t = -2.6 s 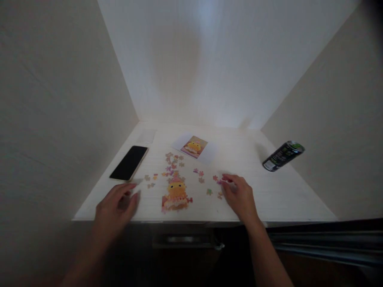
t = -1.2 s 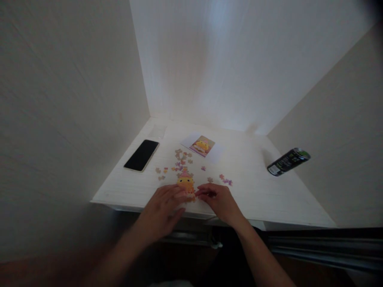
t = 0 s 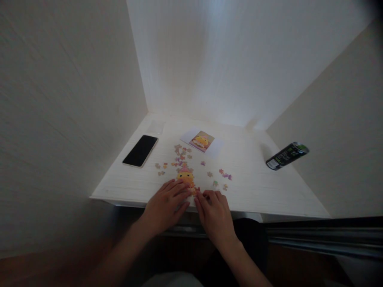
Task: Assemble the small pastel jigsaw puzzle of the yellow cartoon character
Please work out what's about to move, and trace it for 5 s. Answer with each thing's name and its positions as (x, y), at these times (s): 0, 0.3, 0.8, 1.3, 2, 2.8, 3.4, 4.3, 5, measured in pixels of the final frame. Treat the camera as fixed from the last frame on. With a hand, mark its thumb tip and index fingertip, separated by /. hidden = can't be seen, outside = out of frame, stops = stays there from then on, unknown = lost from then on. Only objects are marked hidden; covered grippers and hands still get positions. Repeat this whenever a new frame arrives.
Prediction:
purple and orange puzzle piece: (203, 163) (203, 163) (203, 163) (204, 162) (204, 172) (200, 179) (200, 176) (197, 196) (191, 197)
left hand: (187, 203)/(193, 194) (186, 203)/(193, 193) (186, 201)/(193, 190) (160, 206)/(162, 198) (172, 207)/(179, 201) (176, 203)/(184, 196) (184, 193)/(188, 188) (198, 196)/(195, 191) (182, 197)/(189, 192)
right hand: (198, 201)/(195, 193) (198, 204)/(195, 192) (200, 207)/(199, 193) (205, 164)/(202, 159) (207, 174)/(202, 161) (202, 181)/(197, 176) (199, 181)/(197, 173) (200, 203)/(196, 196) (198, 203)/(191, 201)

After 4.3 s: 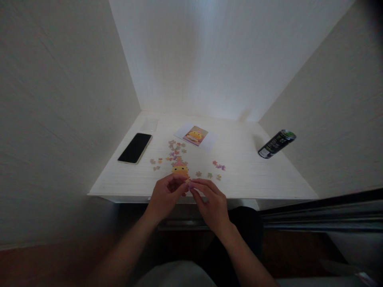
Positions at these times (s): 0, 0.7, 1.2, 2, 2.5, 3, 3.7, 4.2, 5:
purple edge puzzle piece: (174, 158) (174, 158) (174, 158) (172, 156) (172, 178) (177, 187) (176, 188) (176, 190) hidden
left hand: (191, 185)/(188, 182) (177, 189)/(184, 184) (177, 189)/(184, 185) (172, 154)/(172, 155) (173, 177)/(176, 177) (174, 189)/(179, 186) (174, 192)/(180, 188) (175, 193)/(179, 192) (174, 194)/(179, 193)
right hand: (193, 192)/(188, 185) (192, 193)/(185, 192) (190, 198)/(185, 192) (188, 200)/(185, 186) stops

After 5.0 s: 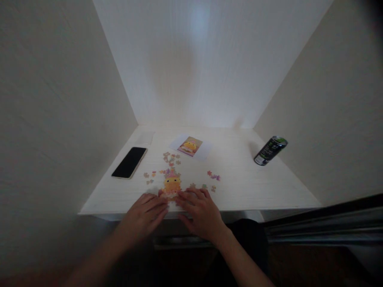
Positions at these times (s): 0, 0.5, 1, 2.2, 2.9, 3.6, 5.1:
purple and pink puzzle piece: (214, 176) (214, 175) (207, 178) (174, 203) stops
purple corner puzzle piece: (218, 178) (218, 178) (218, 178) (218, 178) (218, 178) (183, 198) (184, 201)
left hand: (166, 209)/(171, 207) (164, 210)/(171, 206) (160, 212)/(168, 205) (161, 209)/(170, 204) (157, 215)/(164, 207) (173, 212)/(183, 205) (167, 170)/(168, 171)
right hand: (180, 217)/(175, 200) (215, 176)/(211, 174) (205, 181)/(203, 178) (193, 200)/(189, 190) (222, 180)/(216, 175) (185, 201)/(180, 199) (197, 248)/(197, 241)

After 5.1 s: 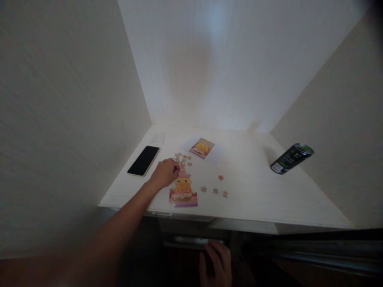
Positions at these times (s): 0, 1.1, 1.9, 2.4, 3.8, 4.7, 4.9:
lilac corner puzzle piece: (179, 168) (179, 167) (175, 178) (174, 203) (173, 203) hidden hidden
left hand: (178, 171)/(179, 172) (177, 169)/(178, 170) (175, 180)/(176, 181) (173, 205)/(178, 206) (168, 214)/(176, 205) (193, 219)/(198, 200) (193, 219)/(197, 201)
right hand: (205, 253)/(205, 246) (200, 267)/(195, 259) (194, 257)/(186, 251) (182, 210)/(179, 203) (215, 195)/(216, 189) (222, 179)/(220, 170) (223, 179)/(220, 172)

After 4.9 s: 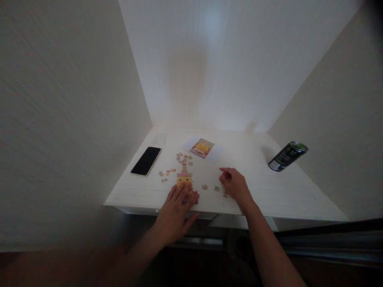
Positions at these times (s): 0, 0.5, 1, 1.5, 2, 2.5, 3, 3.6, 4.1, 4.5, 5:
coral pink puzzle piece: (224, 173) (202, 178) (196, 183) (194, 184) (195, 188) stops
beige and pink puzzle piece: hidden hidden hidden hidden hidden hidden (184, 157) (185, 155) (188, 154) (193, 177) (194, 179)
left hand: (195, 214)/(199, 198) (187, 202)/(194, 195) (189, 202)/(194, 195) (188, 202)/(194, 194) (189, 202)/(194, 193) (189, 202)/(194, 193) (189, 202)/(194, 194) (183, 202)/(189, 196) (185, 201)/(189, 194) stops
right hand: (223, 177)/(221, 170) (202, 180)/(199, 176) (197, 181)/(197, 182) (194, 183)/(195, 185) (196, 187)/(196, 189) (196, 187)/(195, 189) (196, 172)/(196, 170) (188, 157)/(185, 154) (190, 160)/(187, 157) (193, 180)/(194, 177) (195, 183)/(195, 180)

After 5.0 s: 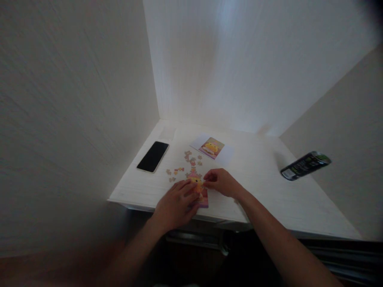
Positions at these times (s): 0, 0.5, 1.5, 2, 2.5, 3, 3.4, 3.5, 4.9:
beige and pink puzzle piece: (204, 181) (203, 181) (200, 178) (191, 176) (186, 181) (186, 181) (186, 183) stops
left hand: (198, 205)/(202, 198) (198, 205)/(203, 197) (194, 197)/(194, 184) (184, 179)/(183, 175) (185, 182)/(186, 181) (185, 179)/(186, 180) (184, 180)/(183, 185) (184, 181)/(183, 185) (182, 169)/(185, 168)
right hand: (205, 184)/(204, 182) (205, 182)/(204, 184) (202, 179)/(200, 179) (191, 178)/(191, 178) (193, 203)/(192, 194) (193, 203)/(192, 194) (193, 203)/(193, 194) (194, 203)/(192, 194) (196, 201)/(193, 195)

